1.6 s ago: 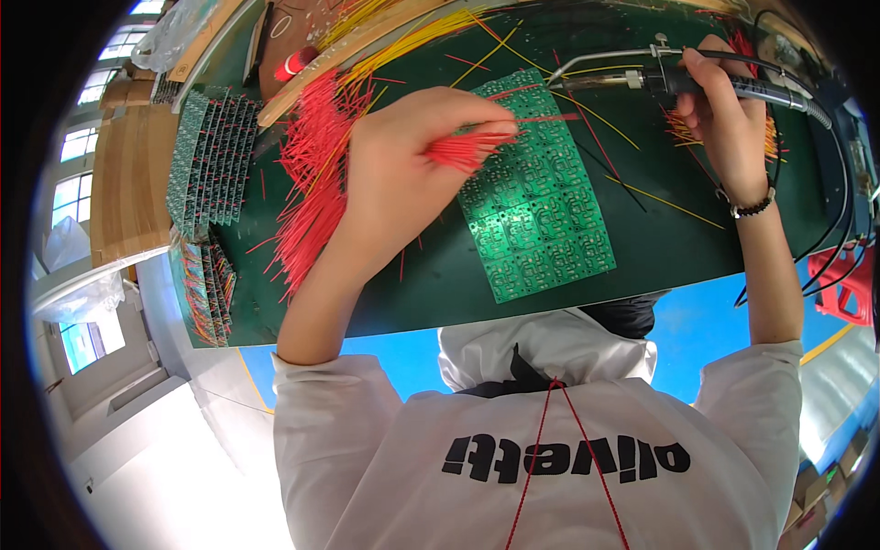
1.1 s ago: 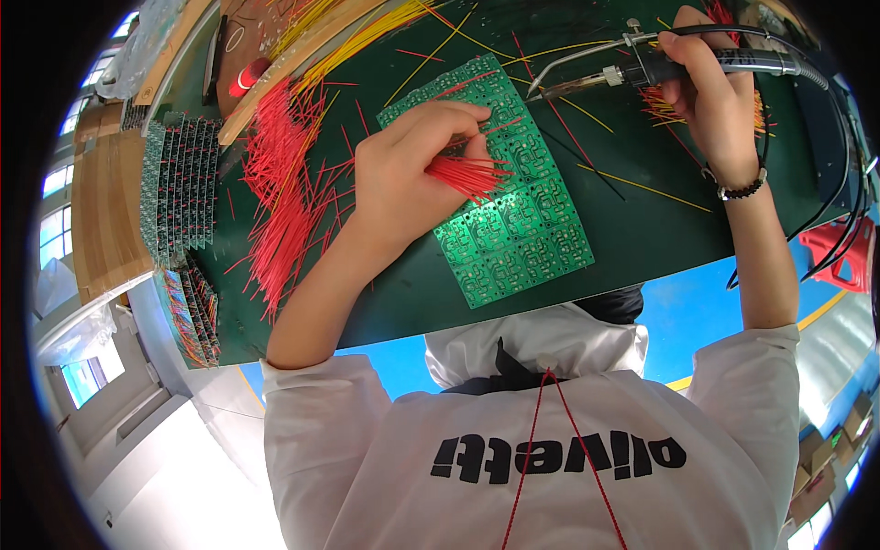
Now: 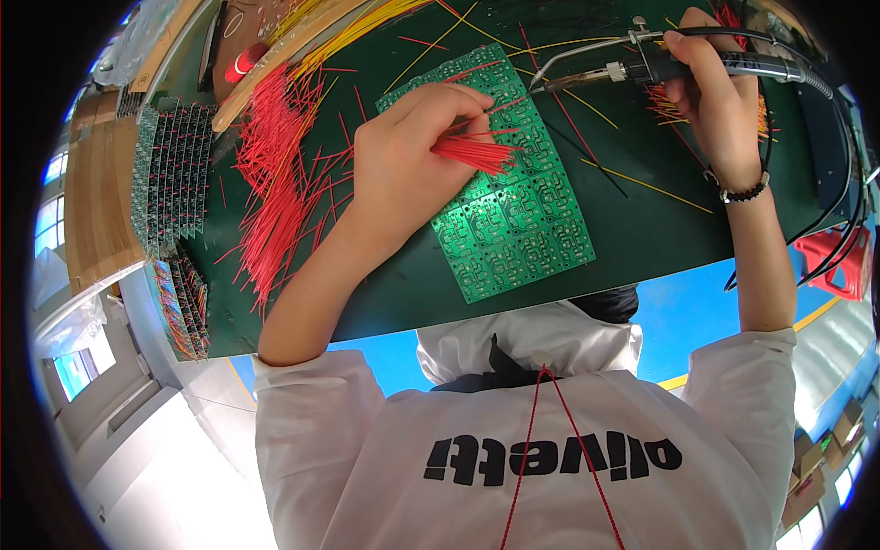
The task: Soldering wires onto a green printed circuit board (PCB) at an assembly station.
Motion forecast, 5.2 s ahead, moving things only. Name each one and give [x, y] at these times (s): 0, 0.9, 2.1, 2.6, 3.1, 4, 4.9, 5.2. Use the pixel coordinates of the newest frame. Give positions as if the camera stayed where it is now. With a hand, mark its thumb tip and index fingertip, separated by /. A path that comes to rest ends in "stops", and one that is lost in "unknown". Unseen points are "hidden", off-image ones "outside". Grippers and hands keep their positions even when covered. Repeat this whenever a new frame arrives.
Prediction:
bundle of red wires: [474, 153] [470, 151] [467, 127] [462, 129] [460, 127] [465, 128] [470, 137] [466, 138]
left hand: [480, 131]/[474, 119] [482, 135]/[473, 122] [470, 121]/[471, 110] [464, 119]/[469, 104] [462, 121]/[468, 103] [463, 127]/[469, 103] stops

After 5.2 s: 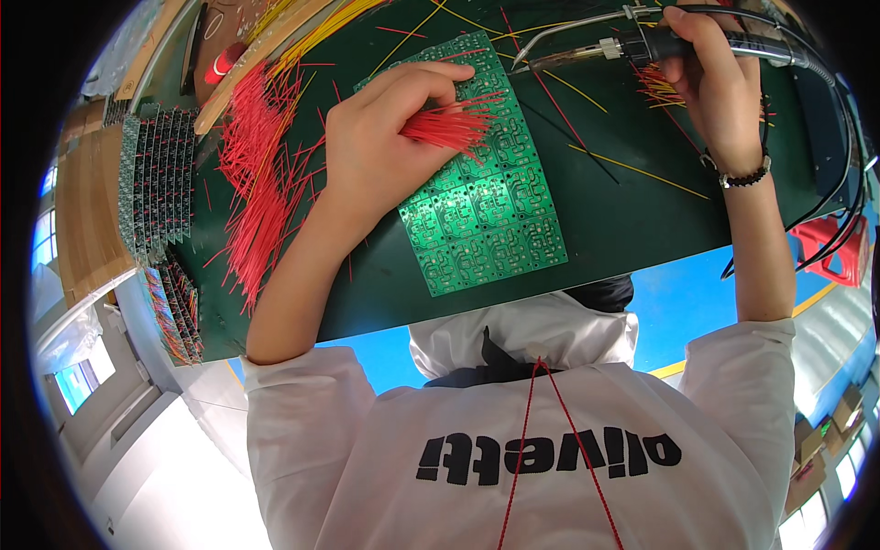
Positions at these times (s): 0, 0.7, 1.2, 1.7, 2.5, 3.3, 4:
soldering iron with solder feeder: [653, 45] [657, 42] [674, 33] [680, 29] [646, 26] [674, 18] [756, 84]
bundle of red wires: [447, 128] [232, 240] [193, 289] [190, 295] [298, 357] [295, 239] [407, 261]
left hand: [451, 116]/[446, 101] [250, 184]/[275, 166] [193, 235]/[234, 240] [195, 243]/[241, 258] [292, 340]/[320, 333] [345, 214]/[331, 207] [391, 205]/[387, 192]
right hand: [676, 15]/[678, 25] [689, 14]/[673, 18] [704, 14]/[688, 9] [715, 19]/[696, 11] [691, 11]/[680, 6] [709, 10]/[688, 1] [787, 78]/[772, 106]

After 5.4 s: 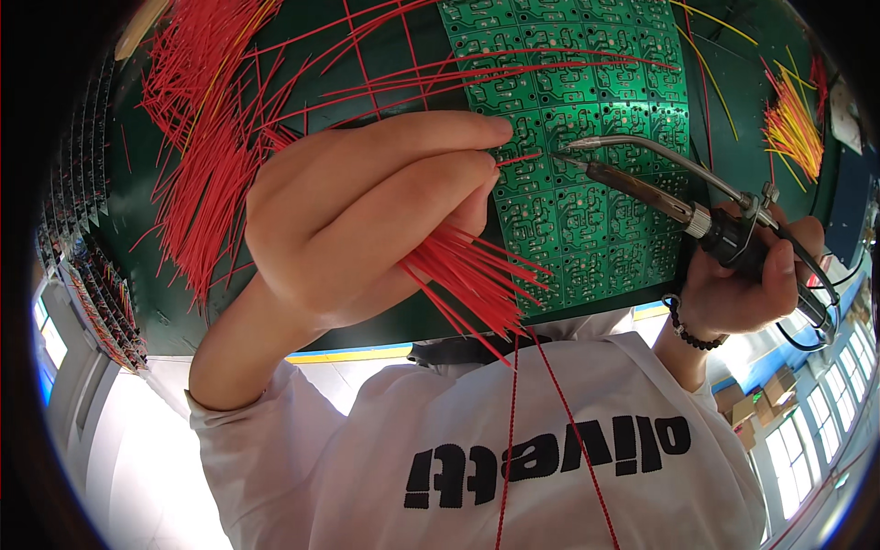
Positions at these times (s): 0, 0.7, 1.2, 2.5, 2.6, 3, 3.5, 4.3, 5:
soldering iron with solder feeder: [729, 239] [719, 232] [733, 234] [711, 226] [712, 225] [714, 221] [734, 207] stops
bundle of red wires: [467, 275] [465, 276] [471, 275] [147, 249] [180, 307] [284, 280] [462, 243] [468, 247] [471, 246]
green circuit board panel: [584, 144] [579, 144] [581, 143] [606, 155] [606, 155] [606, 155] [591, 142] [582, 137] [577, 133]
left hand: [456, 163]/[457, 157] [454, 169]/[458, 156] [452, 163]/[457, 154] [193, 190]/[169, 170] [214, 182]/[200, 166] [403, 158]/[395, 136] [489, 147]/[498, 133] [479, 143]/[491, 128] unknown
right hand: [774, 242]/[775, 245] [783, 238]/[757, 232] [785, 240]/[765, 237] [762, 222]/[745, 228] [763, 223]/[745, 225] [767, 218]/[750, 223] [784, 208]/[770, 219] [778, 199]/[765, 215] [781, 200]/[765, 210]

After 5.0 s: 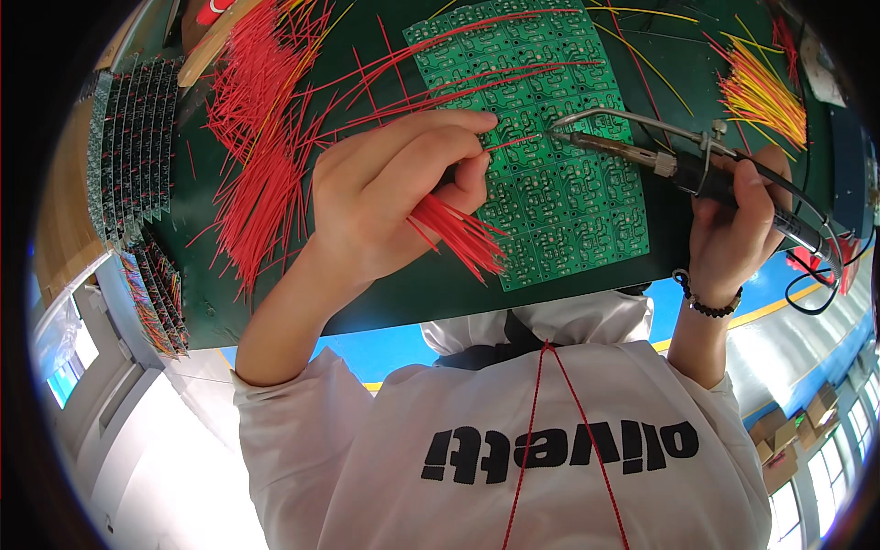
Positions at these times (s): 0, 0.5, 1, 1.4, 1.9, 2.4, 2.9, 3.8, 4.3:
soldering iron with solder feeder: [697, 176] [701, 175] [693, 175] [694, 178] [701, 184] [697, 178] [707, 165] [724, 173] [729, 183]
bundle of red wires: [460, 229] [460, 227] [202, 168] [201, 167] [108, 276] [290, 187] [335, 183] [479, 194] [511, 211]
right hand: [743, 158]/[736, 176] [748, 160]/[737, 175] [747, 165]/[734, 172] [742, 162]/[737, 179] [737, 163]/[733, 176] [722, 160]/[725, 182] [732, 151]/[735, 175] [764, 164]/[758, 181] [775, 176]/[763, 188]

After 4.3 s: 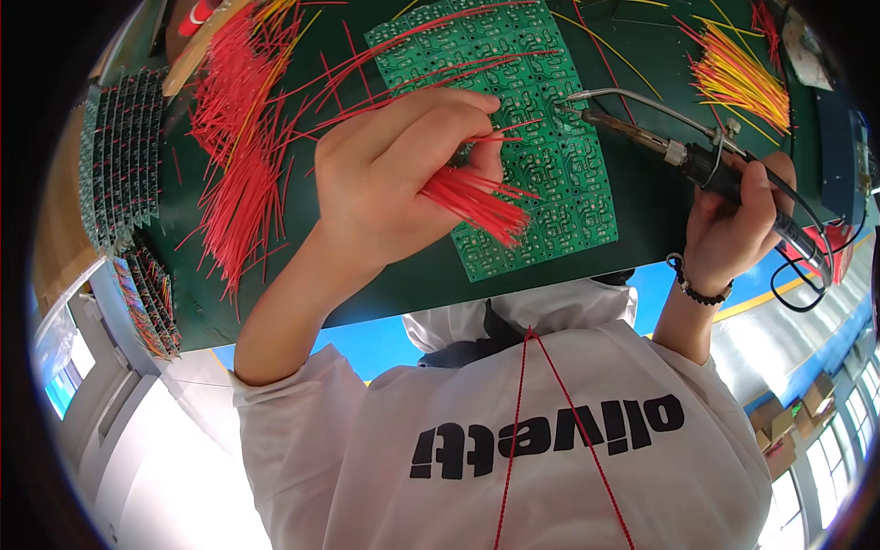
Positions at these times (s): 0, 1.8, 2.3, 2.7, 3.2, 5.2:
bundle of red wires: [476, 202] [477, 209] [253, 200] [128, 186] [508, 185] hidden
green circuit board panel: [509, 135] [519, 140] [531, 131] [531, 131] [531, 131] hidden
left hand: [477, 135]/[477, 124] [471, 131]/[476, 118] [285, 116]/[332, 58] [176, 105]/[211, 64] [523, 129]/[536, 105] unknown

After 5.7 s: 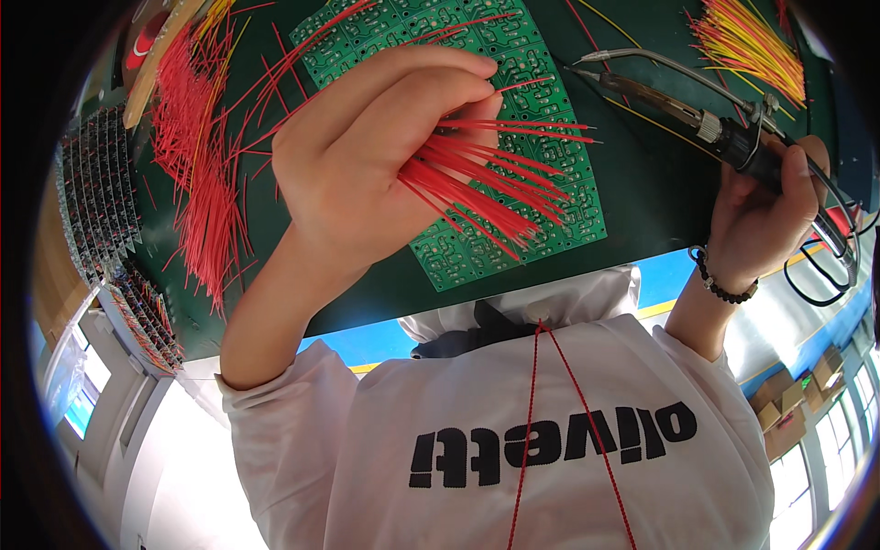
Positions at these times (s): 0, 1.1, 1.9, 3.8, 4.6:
soldering iron with solder feeder: [738, 144] [737, 134] [672, 194] [652, 196] [654, 197]
bundle of red wires: [474, 183] [324, 372] [367, 321] [366, 307] [366, 308]
green circuit board panel: [477, 124] [458, 129] [434, 161] stops
left hand: [477, 101]/[481, 81] [366, 304]/[319, 288] [366, 221]/[359, 224] [365, 214]/[356, 213] [366, 214]/[356, 214]
right hand: [794, 151]/[776, 148] [792, 140]/[777, 144] [711, 179]/[723, 164] [711, 173]/[699, 189] [722, 176]/[691, 193]

